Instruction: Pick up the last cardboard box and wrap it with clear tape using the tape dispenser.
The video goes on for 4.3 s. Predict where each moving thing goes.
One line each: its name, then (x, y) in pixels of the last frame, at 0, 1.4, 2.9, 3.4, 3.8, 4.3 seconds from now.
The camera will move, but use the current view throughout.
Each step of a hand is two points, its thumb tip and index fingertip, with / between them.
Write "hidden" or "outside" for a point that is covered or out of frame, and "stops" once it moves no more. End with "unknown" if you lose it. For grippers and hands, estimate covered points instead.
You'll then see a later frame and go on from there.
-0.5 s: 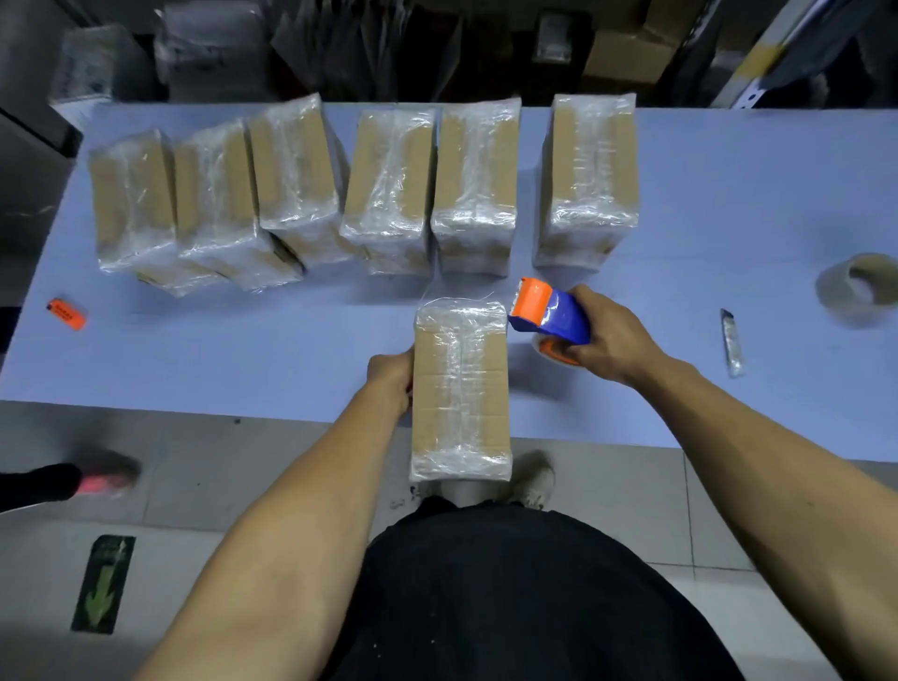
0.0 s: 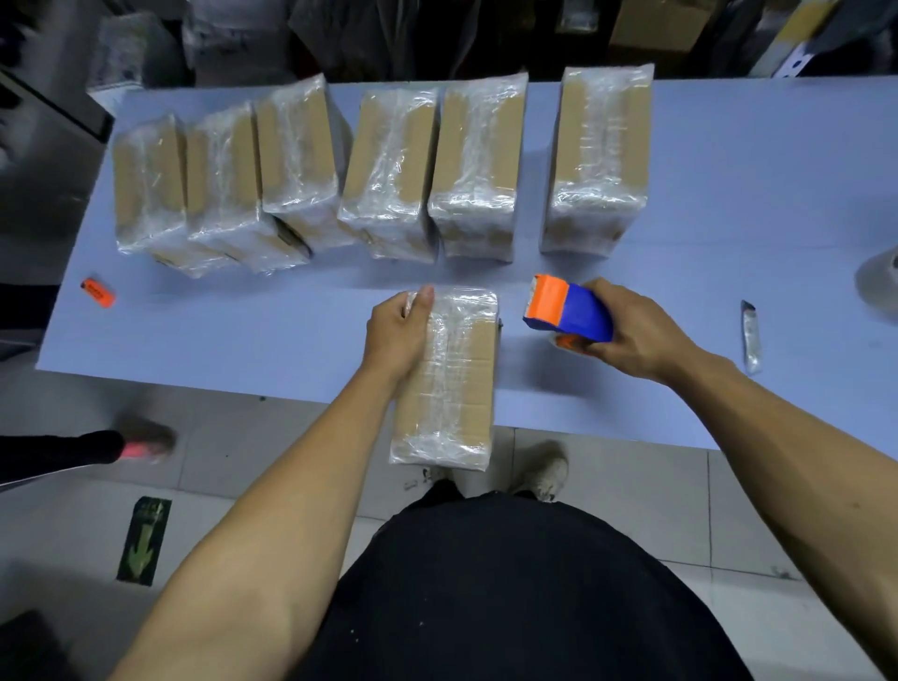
taped cardboard box: (448, 378) (437, 355) (422, 346) (655, 319) (790, 211) (754, 149)
left hand: (427, 284)/(414, 323) (400, 267)/(403, 266) (410, 325)/(413, 321) (621, 318)/(631, 281) (789, 190)/(769, 178) (750, 135)/(715, 127)
right hand: (563, 341)/(586, 311) (453, 254)/(466, 282) (427, 345)/(463, 284) (688, 329)/(709, 285) (846, 227)/(840, 202) (792, 159)/(798, 146)

